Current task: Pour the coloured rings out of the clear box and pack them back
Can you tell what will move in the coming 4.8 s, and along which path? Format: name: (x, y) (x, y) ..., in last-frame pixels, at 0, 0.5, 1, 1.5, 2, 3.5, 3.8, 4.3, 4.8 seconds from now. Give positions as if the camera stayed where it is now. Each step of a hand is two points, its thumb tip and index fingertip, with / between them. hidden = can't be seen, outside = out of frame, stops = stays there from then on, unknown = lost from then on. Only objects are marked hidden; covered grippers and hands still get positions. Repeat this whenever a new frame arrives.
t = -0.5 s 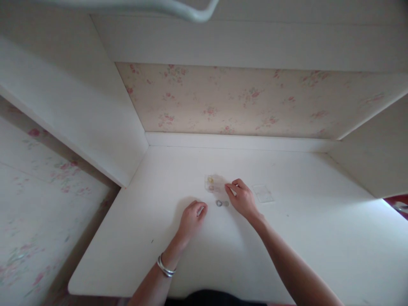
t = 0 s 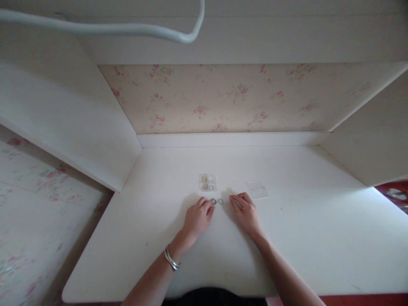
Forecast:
blue-grey ring: (214, 201) (215, 201) (215, 185) hidden hidden hidden hidden hidden hidden
blue-grey ring: hidden hidden hidden hidden hidden (214, 201) (215, 201) (215, 187) hidden
left hand: (213, 208)/(215, 205) (215, 204)/(217, 205) (215, 187)/(217, 188) (204, 206)/(207, 206) (203, 208)/(206, 209) (214, 206)/(216, 205) (214, 205)/(217, 205) (215, 190)/(216, 189) (205, 197)/(206, 197)
right hand: (233, 199)/(229, 199) (235, 198)/(230, 198) (236, 198)/(231, 197) (224, 209)/(219, 206) (217, 206)/(214, 207) (233, 200)/(230, 199) (235, 200)/(231, 198) (237, 198)/(232, 197) (233, 202)/(228, 200)

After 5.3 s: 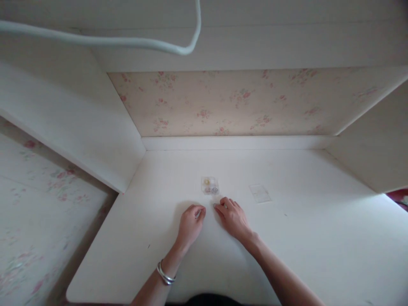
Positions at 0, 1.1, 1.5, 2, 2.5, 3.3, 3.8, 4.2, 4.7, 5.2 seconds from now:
blue-grey ring: (215, 207) (215, 207) (215, 207) (215, 207) (215, 191) hidden hidden hidden hidden hidden
pale green ring: (221, 204) (218, 194) (219, 189) hidden hidden hidden hidden hidden hidden hidden
pale green ring: hidden (222, 205) (222, 205) (222, 205) (223, 205) (225, 205) (219, 181) hidden hidden hidden
pale green ring: hidden hidden hidden hidden hidden hidden (224, 206) (224, 206) (225, 205) (220, 192)
left hand: (204, 208)/(207, 209) (202, 211)/(206, 212) (202, 212)/(206, 213) (214, 212)/(216, 213) (215, 196)/(217, 198) (217, 218)/(219, 221) (215, 219)/(217, 219) (224, 213)/(225, 210) (227, 209)/(228, 210) (220, 193)/(221, 194)
right hand: (219, 209)/(215, 209) (220, 195)/(217, 196) (220, 189)/(218, 190) (231, 207)/(228, 206) (229, 208)/(225, 208) (230, 204)/(225, 203) (222, 183)/(218, 183) (236, 208)/(231, 206) (237, 209)/(232, 206) (231, 212)/(227, 209)

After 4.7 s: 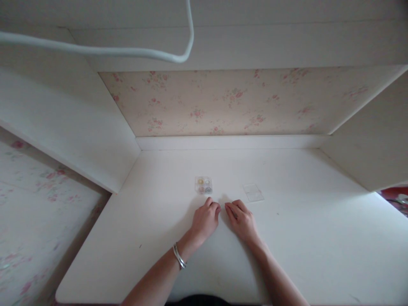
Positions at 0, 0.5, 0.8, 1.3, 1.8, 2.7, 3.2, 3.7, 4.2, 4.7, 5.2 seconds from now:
clear plastic lid: (253, 193) (253, 193) (253, 193) (253, 193) (253, 193) (252, 189) (224, 195) (213, 204) (209, 206) (207, 206) (220, 182)
pale green ring: (217, 205) (212, 191) (209, 179) hidden hidden hidden hidden hidden hidden hidden hidden
left hand: (219, 209)/(220, 210) (212, 192)/(213, 194) (207, 177)/(208, 180) (190, 190)/(192, 191) (189, 197)/(192, 199) (189, 199)/(192, 200) (190, 203)/(193, 202) (196, 211)/(196, 200) (202, 220)/(202, 201) (198, 214)/(200, 199) (196, 203)/(193, 187)
right hand: (229, 208)/(224, 206) (223, 212)/(219, 209) (222, 212)/(219, 212) (220, 212)/(220, 214) (215, 187)/(213, 189) (244, 193)/(251, 181) (234, 189)/(230, 180) (220, 202)/(219, 195) (212, 206)/(215, 192) (209, 209)/(218, 190) (222, 188)/(226, 181)

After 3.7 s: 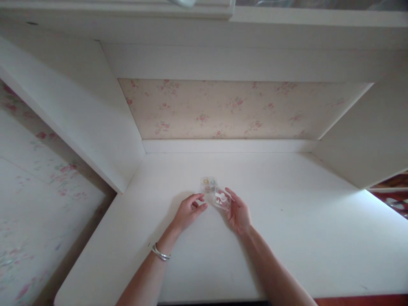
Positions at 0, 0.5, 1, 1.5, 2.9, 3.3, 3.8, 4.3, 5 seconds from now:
clear plastic compartment box: (209, 184) (209, 184) (209, 184) (209, 184) (210, 197) stops
clear plastic lid: (222, 200) (218, 202) (216, 202) (227, 179) (214, 193) stops
left hand: (207, 205)/(205, 196) (214, 213)/(211, 196) (210, 207)/(209, 195) (206, 197)/(202, 183) (215, 205)/(206, 188) (212, 204)/(209, 190) stops
right hand: (230, 196)/(228, 190) (222, 200)/(223, 188) (220, 202)/(226, 186) (230, 183)/(232, 178) (223, 187)/(218, 188) (221, 191)/(218, 189) stops

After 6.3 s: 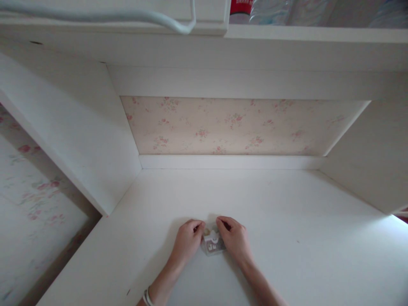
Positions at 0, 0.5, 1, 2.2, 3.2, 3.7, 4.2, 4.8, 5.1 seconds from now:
clear plastic compartment box: (213, 241) (212, 240) (211, 236) (271, 207) (280, 210) stops
clear plastic lid: (213, 239) (212, 239) (211, 235) (271, 206) (280, 210) stops
left hand: (204, 223)/(208, 227) (205, 224)/(208, 220) (218, 252)/(216, 226) (212, 240)/(211, 219) (208, 238)/(215, 232) (211, 240)/(218, 237) (211, 240)/(217, 237) stops
right hand: (220, 219)/(215, 220) (219, 220)/(215, 219) (218, 224)/(211, 222) (265, 207)/(269, 201) (199, 223)/(197, 241) (202, 226)/(202, 245) stops

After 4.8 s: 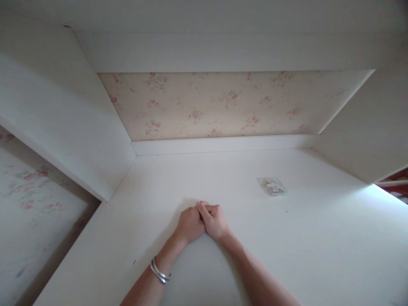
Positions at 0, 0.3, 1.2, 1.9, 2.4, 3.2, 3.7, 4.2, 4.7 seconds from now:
left hand: (207, 216)/(212, 212) (207, 215)/(211, 211) (199, 210)/(207, 198) (198, 211)/(206, 199) stops
right hand: (199, 203)/(202, 222) (199, 203)/(200, 222) (201, 216)/(193, 203) stops

